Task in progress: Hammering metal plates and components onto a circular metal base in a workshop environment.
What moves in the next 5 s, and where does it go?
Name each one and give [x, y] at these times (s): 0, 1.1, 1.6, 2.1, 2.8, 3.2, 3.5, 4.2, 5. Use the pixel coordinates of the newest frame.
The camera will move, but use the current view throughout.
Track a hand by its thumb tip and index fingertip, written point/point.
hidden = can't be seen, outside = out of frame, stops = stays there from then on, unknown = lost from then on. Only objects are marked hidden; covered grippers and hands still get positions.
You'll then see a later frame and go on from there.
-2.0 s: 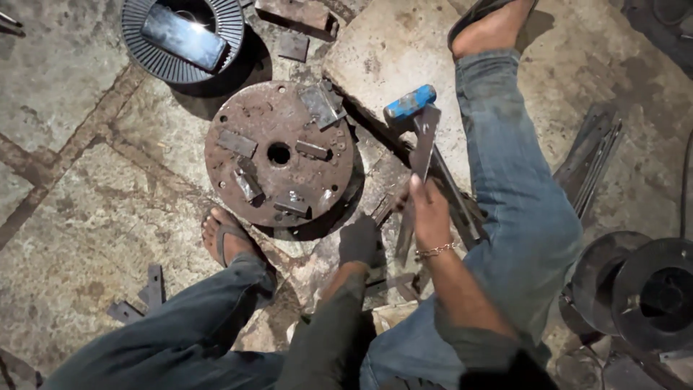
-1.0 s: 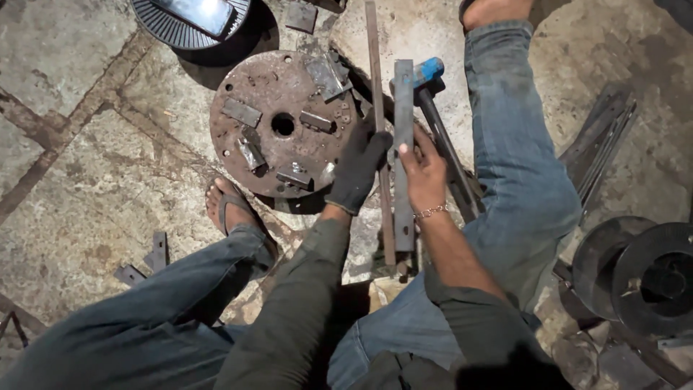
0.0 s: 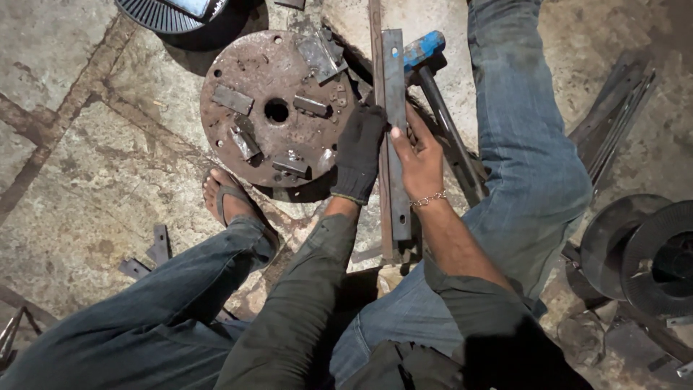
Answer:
flat grey steel strip with slotted holes: [396, 134] [398, 123] [398, 122] [400, 122] [401, 121] [413, 122] [403, 131] [395, 126] [399, 118]
left hand: [374, 116]/[380, 110] [377, 114]/[375, 102] [375, 118]/[377, 103] [378, 118]/[376, 93] [380, 119]/[379, 101] [371, 117]/[379, 111] [368, 114]/[369, 102] [374, 112]/[373, 97] [379, 106]/[379, 95]
right hand: [393, 132]/[403, 105] [390, 135]/[405, 100] [391, 135]/[404, 102] [393, 133]/[396, 112] [394, 130]/[395, 115] [415, 115]/[413, 100] [412, 121]/[410, 107] [394, 127]/[410, 99] [398, 125]/[413, 95]

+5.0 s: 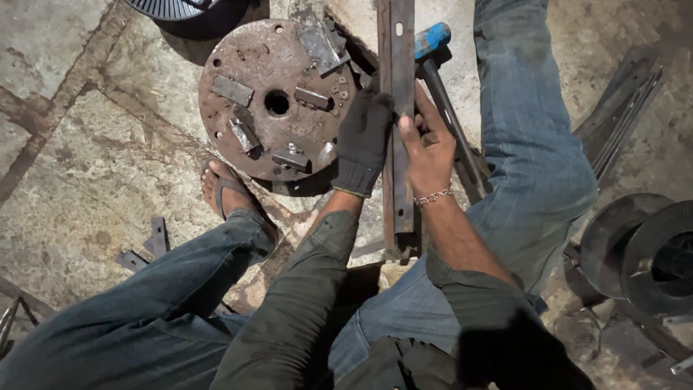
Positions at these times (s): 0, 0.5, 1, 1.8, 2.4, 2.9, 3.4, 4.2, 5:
left hand: [382, 99]/[383, 89] [381, 102]/[382, 91] [380, 102]/[382, 93] [378, 99]/[383, 92] [375, 101]/[376, 89] [373, 98]/[374, 87] [372, 103]/[373, 87] stops
right hand: [401, 119]/[417, 89] [401, 120]/[416, 88] [402, 118]/[416, 88] [392, 123]/[411, 81] [388, 123]/[410, 83] [389, 122]/[409, 81] [389, 125]/[408, 84] stops

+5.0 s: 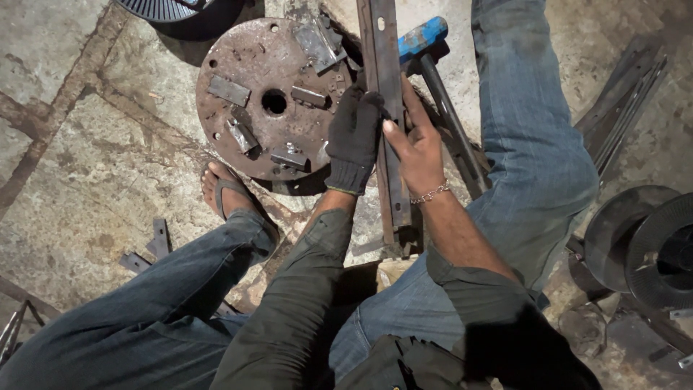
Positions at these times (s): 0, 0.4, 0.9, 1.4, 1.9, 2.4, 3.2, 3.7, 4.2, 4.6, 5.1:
left hand: [367, 102]/[368, 83] [367, 99]/[369, 86] [366, 100]/[367, 86] [366, 102]/[372, 96] [365, 101]/[372, 97] [364, 101]/[372, 95] [359, 98]/[363, 89] [369, 98]/[371, 87] [377, 95]/[381, 92] [373, 96]/[375, 85] [377, 98]/[383, 96]
right hand: [383, 126]/[404, 80] [382, 125]/[401, 80] [383, 127]/[400, 80] [378, 127]/[401, 80] [377, 127]/[395, 80] [379, 124]/[398, 80] [395, 116]/[394, 124] [395, 117]/[393, 127] [400, 112]/[398, 123] [396, 112]/[395, 121] [394, 113]/[395, 123]

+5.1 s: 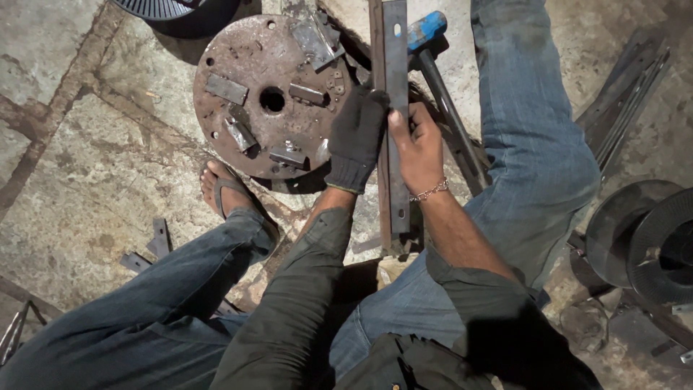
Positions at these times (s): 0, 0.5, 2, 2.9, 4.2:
left hand: [375, 98]/[381, 97] [373, 97]/[380, 94] [367, 98]/[372, 88] [368, 100]/[374, 92] [367, 96]/[370, 86]

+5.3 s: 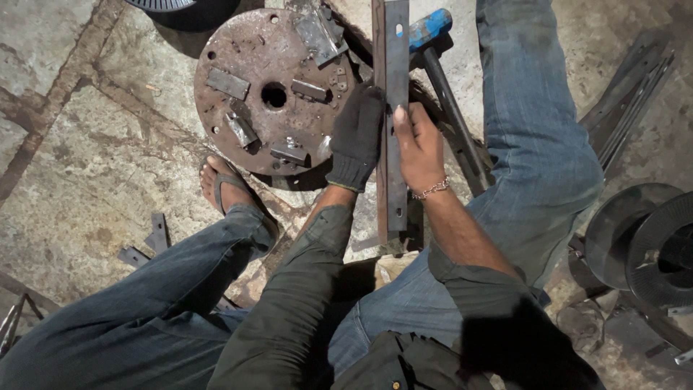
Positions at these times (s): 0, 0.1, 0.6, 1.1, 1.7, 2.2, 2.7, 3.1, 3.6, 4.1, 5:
flat grey steel strip with slotted holes: [397, 116] [398, 118] [408, 122] [396, 126] [297, 142] [302, 138] [314, 129] [307, 129] [309, 141] [310, 132] [307, 135]
long rusty metal bar: [380, 112] [381, 114] [372, 175] [335, 183] stops
blue-headed hammer: [440, 82] [440, 82] [440, 82] [440, 82] [414, 81] [434, 78] [367, 103] [366, 97] [352, 111] [353, 104] [365, 88]
left hand: [373, 98]/[376, 88] [377, 99]/[379, 88] [370, 187]/[365, 186] [356, 141]/[342, 130] [290, 165]/[282, 160] [294, 158]/[289, 154] [302, 138]/[302, 136] [300, 151]/[295, 148] [298, 158]/[295, 156] [302, 144]/[298, 142] [297, 148]/[299, 146]
right hand: [398, 111]/[398, 127] [399, 113]/[401, 128] [403, 118]/[405, 124] [396, 117]/[403, 122] [380, 89]/[395, 65] [425, 105]/[440, 92] [351, 130]/[368, 130] [346, 118]/[370, 115] [342, 134]/[364, 135] [339, 125]/[358, 121] [346, 112]/[365, 118]

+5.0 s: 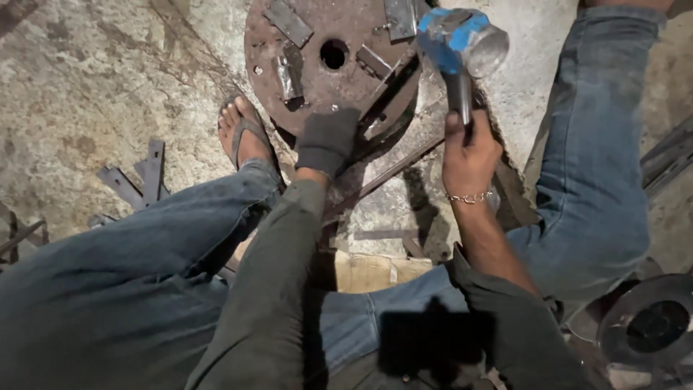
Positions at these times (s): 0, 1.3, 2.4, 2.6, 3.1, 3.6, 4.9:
blue-headed hammer: [460, 89] [413, 98] [426, 96] [418, 95] [427, 89] [432, 88] [452, 86]
left hand: [353, 122]/[353, 120] [342, 132]/[339, 130] [339, 127]/[339, 126] [348, 122]/[348, 120] [364, 122]/[358, 114] [349, 125]/[349, 123] [358, 120]/[355, 117]
right hand: [452, 113]/[459, 124] [412, 121]/[423, 134] [426, 120]/[441, 118] [419, 117]/[432, 120] [425, 112]/[444, 108] [428, 107]/[444, 115] [448, 109]/[457, 129]

